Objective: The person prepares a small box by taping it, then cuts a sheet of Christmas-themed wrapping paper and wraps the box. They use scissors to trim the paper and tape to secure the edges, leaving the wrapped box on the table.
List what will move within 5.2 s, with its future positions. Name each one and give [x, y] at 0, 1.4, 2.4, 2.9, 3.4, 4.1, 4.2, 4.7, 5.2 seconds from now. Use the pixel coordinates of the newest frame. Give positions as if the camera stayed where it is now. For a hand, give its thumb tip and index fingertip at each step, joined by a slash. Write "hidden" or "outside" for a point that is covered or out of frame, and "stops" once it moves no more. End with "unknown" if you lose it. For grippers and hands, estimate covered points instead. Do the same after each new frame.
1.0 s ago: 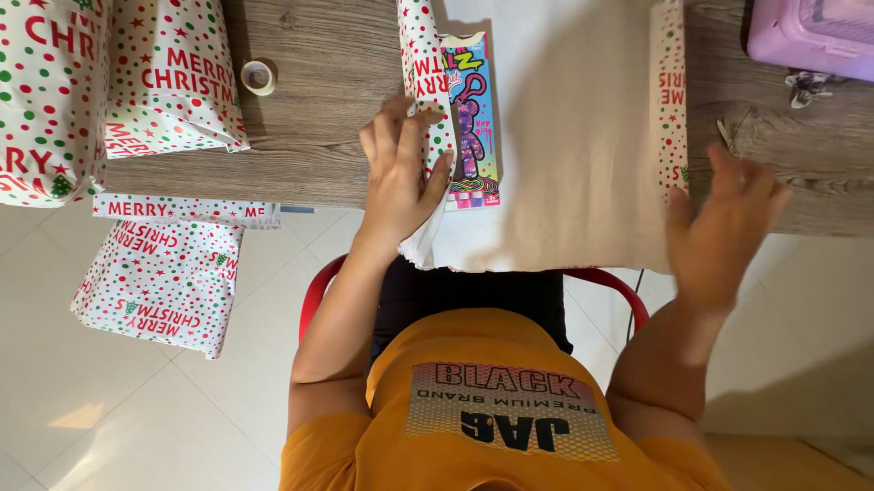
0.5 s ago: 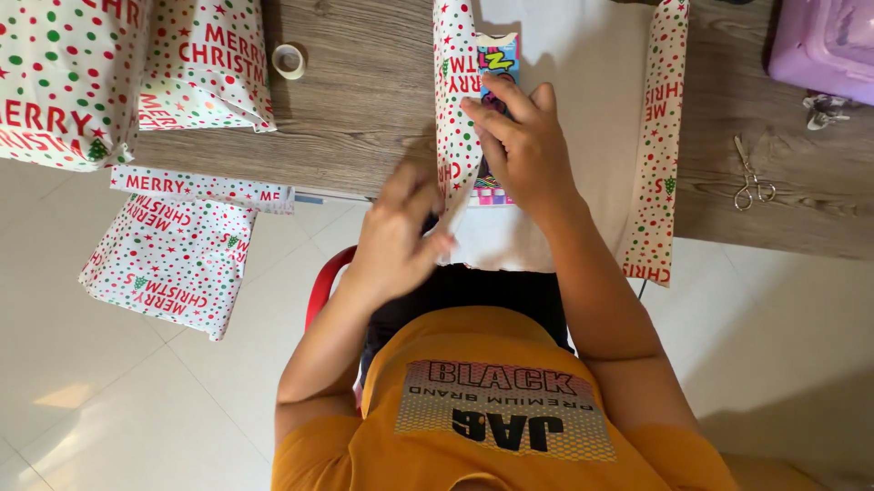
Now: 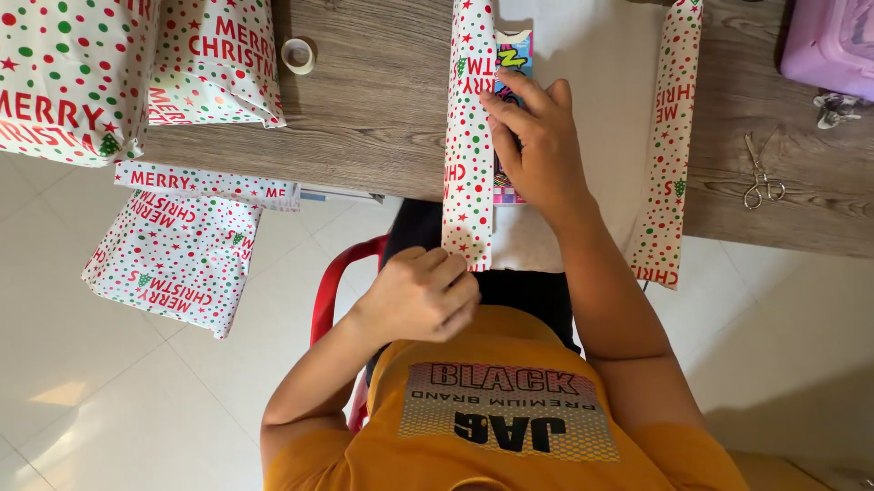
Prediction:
Christmas wrapping paper sheet: [580, 130] [605, 139] [602, 152] [601, 158] [587, 71] [568, 39] [563, 39] [554, 36] [562, 39]
small colorful toy box: [508, 116] [543, 114] [542, 148] [528, 175] [577, 112] [563, 88] [558, 91] [548, 95] [553, 97]
left hand: [466, 290]/[462, 276] [574, 186]/[531, 136] [509, 160]/[544, 139] [518, 169]/[537, 153] [541, 166]/[576, 73] [512, 163]/[515, 99] [502, 162]/[495, 110] [473, 152]/[480, 131] [494, 133]/[487, 115]
right hand: [495, 120]/[483, 96] [700, 109]/[767, 38] [628, 246]/[711, 252] [743, 240]/[778, 241] outside [573, 147]/[591, 108] [574, 152]/[596, 120] [578, 170]/[603, 117] [588, 141]/[585, 81]

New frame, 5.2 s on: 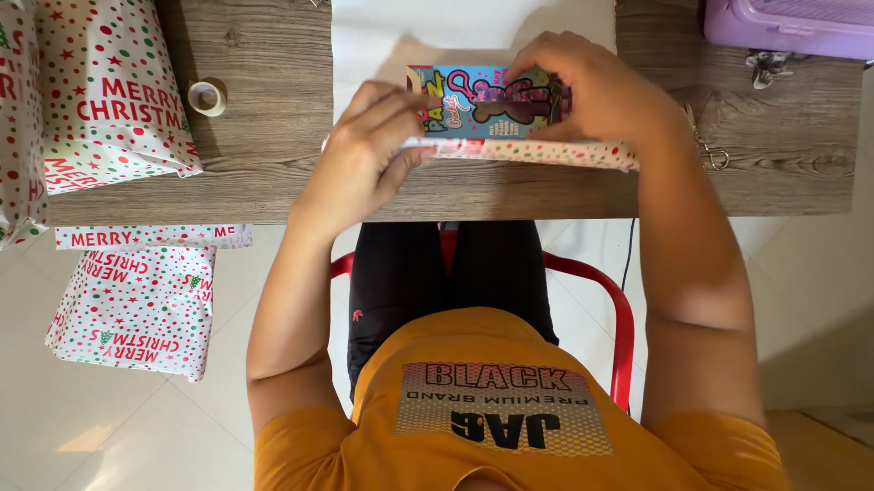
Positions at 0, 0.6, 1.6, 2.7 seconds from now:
Christmas wrapping paper sheet: [474, 52] [481, 67] [472, 67] [485, 84]
small colorful toy box: [489, 102] [485, 82] [467, 96] [487, 97]
roll of tape: [208, 97] [208, 97] [208, 97] [409, 110]
left hand: [430, 149]/[419, 135] [430, 92]/[396, 91] [499, 155]/[512, 106] [425, 135]/[431, 123]
right hand: [531, 137]/[515, 82] [535, 106]/[549, 94] [504, 144]/[514, 75] [501, 158]/[521, 95]

